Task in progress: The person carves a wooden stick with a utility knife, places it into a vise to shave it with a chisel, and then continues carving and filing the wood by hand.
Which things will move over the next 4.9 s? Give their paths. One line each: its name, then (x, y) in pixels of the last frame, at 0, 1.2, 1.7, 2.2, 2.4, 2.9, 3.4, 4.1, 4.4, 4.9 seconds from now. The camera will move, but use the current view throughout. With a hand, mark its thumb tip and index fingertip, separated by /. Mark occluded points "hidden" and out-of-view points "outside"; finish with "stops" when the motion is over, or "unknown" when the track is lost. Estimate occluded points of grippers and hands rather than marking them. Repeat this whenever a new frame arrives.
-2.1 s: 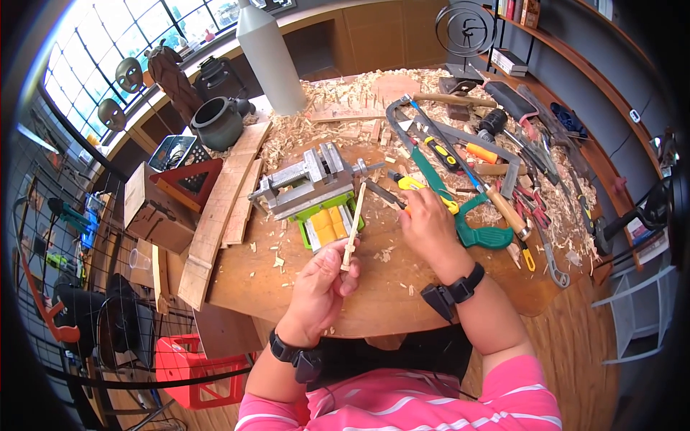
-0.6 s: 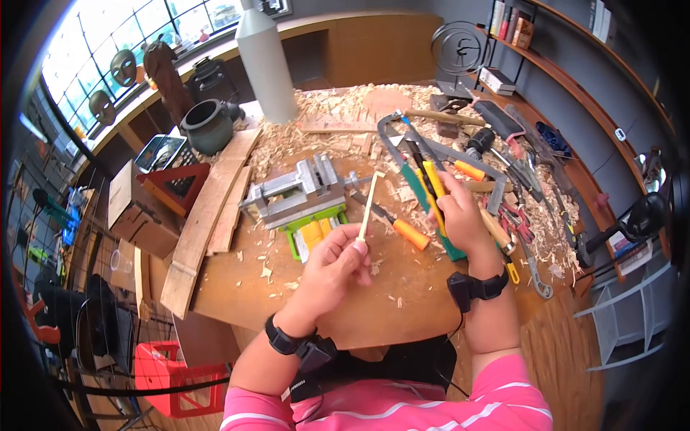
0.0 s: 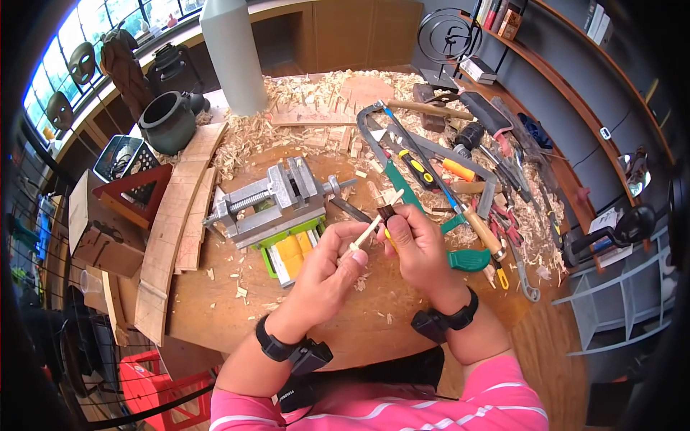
yellow utility knife: (390, 233) (375, 227) (365, 231) (370, 228) (364, 234) (365, 241) (401, 237) (379, 231) (380, 231) (371, 243)
left hand: (363, 249)/(367, 226) (362, 245)/(367, 232) (359, 245)/(362, 234) (360, 243)/(364, 232) (358, 245)/(361, 238) (357, 245)/(367, 243) (352, 244)/(366, 225) stops
right hand: (388, 220)/(381, 226) (374, 227)/(371, 217) (366, 236)/(366, 223) (368, 235)/(370, 220) (362, 243)/(365, 227) (370, 246)/(372, 228) (380, 236)/(379, 227) (371, 240)/(377, 237) (373, 239)/(381, 235) (367, 251)/(372, 245)

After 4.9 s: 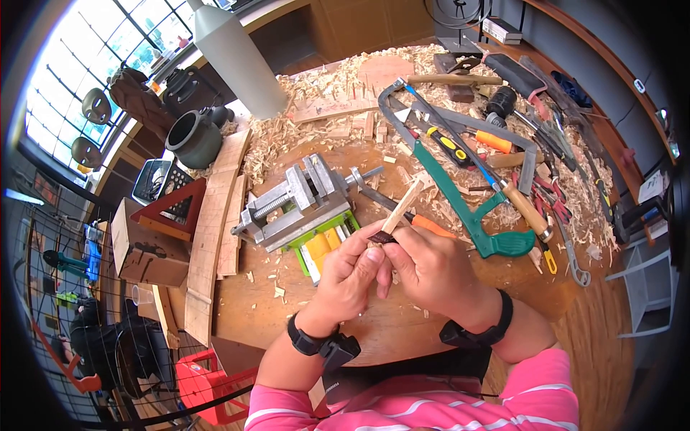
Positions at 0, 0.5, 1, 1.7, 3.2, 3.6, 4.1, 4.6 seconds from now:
thin pale wooden stick: (396, 215) (388, 207) (396, 210) (394, 206) (387, 231) (393, 226) (388, 210) (389, 209)
yellow utility knife: (388, 240) (390, 242) (424, 226) (393, 234) (415, 210) (409, 213) (383, 233) (391, 226)
left hand: (372, 245)/(388, 219) (379, 242)/(383, 219) (376, 244)/(391, 213) (372, 240)/(388, 216) (386, 249)/(387, 227) (393, 258)/(388, 230) (378, 243)/(381, 224) (379, 242)/(387, 220)
right hand: (387, 248)/(394, 241) (394, 250)/(391, 237) (404, 227)/(404, 216) (392, 239)/(397, 213) (407, 216)/(407, 214) (399, 220)/(401, 215) (379, 238)/(378, 226) (386, 233)/(389, 219)

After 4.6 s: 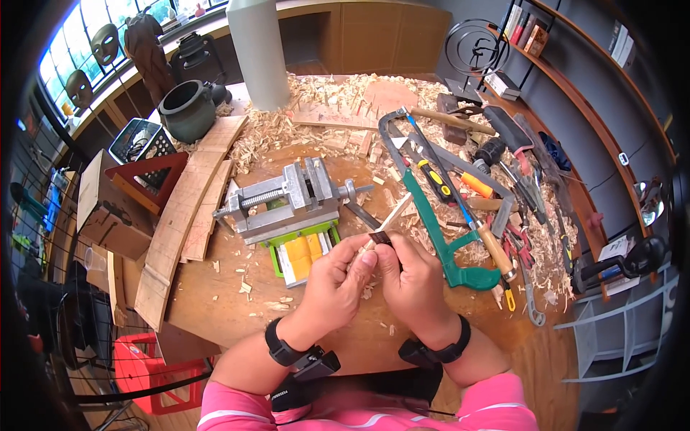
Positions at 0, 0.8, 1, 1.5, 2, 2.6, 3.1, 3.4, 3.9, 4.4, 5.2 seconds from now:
thin pale wooden stick: (385, 225) (386, 220) (383, 218) (387, 221) (376, 222) (367, 227) (366, 225) (360, 224) (375, 234) (378, 239) (375, 239)
yellow utility knife: (384, 241) (377, 247) (390, 235) (388, 239) (395, 233) (409, 247) (412, 239) (398, 252) (387, 262) (387, 268) (406, 248)
left hand: (371, 254)/(379, 236) (367, 249)/(376, 233) (362, 246)/(377, 229) (369, 252)/(377, 234) (365, 250)/(372, 241) (369, 259)/(368, 222) (375, 263)/(363, 218) (366, 261)/(365, 217) (369, 267)/(373, 238) (367, 267)/(370, 252) (370, 256)/(373, 240)
right hand: (378, 247)/(382, 234) (376, 253)/(383, 231) (388, 244)/(386, 228) (384, 246)/(388, 229) (392, 240)/(389, 231) (397, 244)/(395, 222) (399, 237)/(402, 220) (378, 255)/(389, 231) (368, 266)/(383, 242) (369, 267)/(379, 248) (387, 245)/(402, 226)

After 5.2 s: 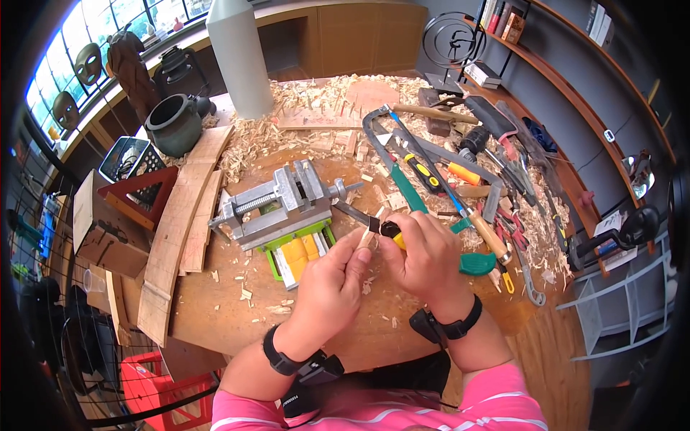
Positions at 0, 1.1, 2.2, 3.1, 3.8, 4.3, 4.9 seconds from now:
thin pale wooden stick: (369, 233) (363, 235) (369, 251) (362, 236) (354, 242) (361, 246) (355, 254)
yellow utility knife: (400, 238) (389, 252) (470, 207) (389, 254) (382, 252) (389, 255) (388, 252)
left hand: (366, 249)/(367, 234) (357, 247)/(363, 250) (358, 257)/(364, 251) (360, 251)/(358, 252) (354, 257)/(361, 233) (360, 261)/(370, 247) (355, 260)/(362, 237)
right hand: (380, 238)/(394, 217) (373, 252)/(381, 229) (448, 197)/(461, 186) (376, 254)/(388, 234) (364, 252)/(378, 234) (372, 251)/(387, 233) (369, 253)/(385, 237)

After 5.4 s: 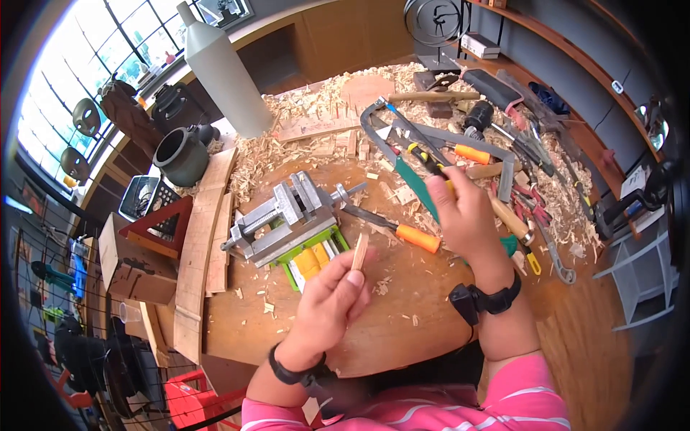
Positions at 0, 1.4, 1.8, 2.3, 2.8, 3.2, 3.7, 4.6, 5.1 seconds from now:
thin pale wooden stick: (359, 254) (395, 218) (397, 226) (374, 234) (377, 235) (371, 228) (354, 221) (375, 241) (367, 228)
yellow utility knife: (447, 183) (428, 224) (416, 230) (389, 230) (391, 229) (383, 238) (363, 234) (388, 229) (369, 234)
left hand: (358, 276)/(373, 250) (412, 259)/(388, 209) (407, 255)/(393, 213) (385, 258)/(371, 208) (387, 253)/(368, 206) (380, 256)/(368, 212) (364, 249)/(357, 206) (380, 263)/(373, 214) (374, 262)/(369, 213)
right hand: (435, 177)/(440, 181) (419, 198)/(405, 197) (408, 190)/(394, 204) (382, 198)/(371, 209) (384, 199)/(386, 221) (375, 214)/(376, 227) (363, 236)/(366, 241) (383, 211)/(386, 221) (369, 233)/(373, 243)

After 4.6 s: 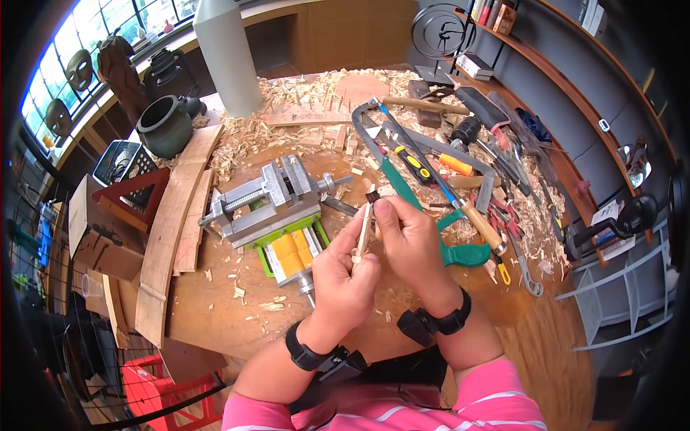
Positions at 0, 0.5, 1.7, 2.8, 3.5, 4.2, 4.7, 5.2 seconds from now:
thin pale wooden stick: (363, 231) (357, 217) (362, 215) (383, 230) (369, 233) (362, 223) (351, 215) (352, 214)
yellow utility knife: (377, 221) (360, 222) (393, 247) (397, 228) (379, 231) (371, 244) (351, 246) (347, 245)
left hand: (368, 252)/(364, 204) (362, 251)/(360, 203) (378, 246)/(354, 206) (376, 266)/(373, 215) (371, 265)/(363, 214) (368, 257)/(357, 205) (354, 257)/(351, 206) (348, 261)/(352, 208)
right hand: (376, 202)/(375, 213) (362, 221)/(361, 232) (372, 219)/(363, 210) (400, 189)/(385, 204) (378, 215)/(369, 216) (371, 221)/(364, 228) (352, 243)/(355, 236) (351, 245)/(355, 236)

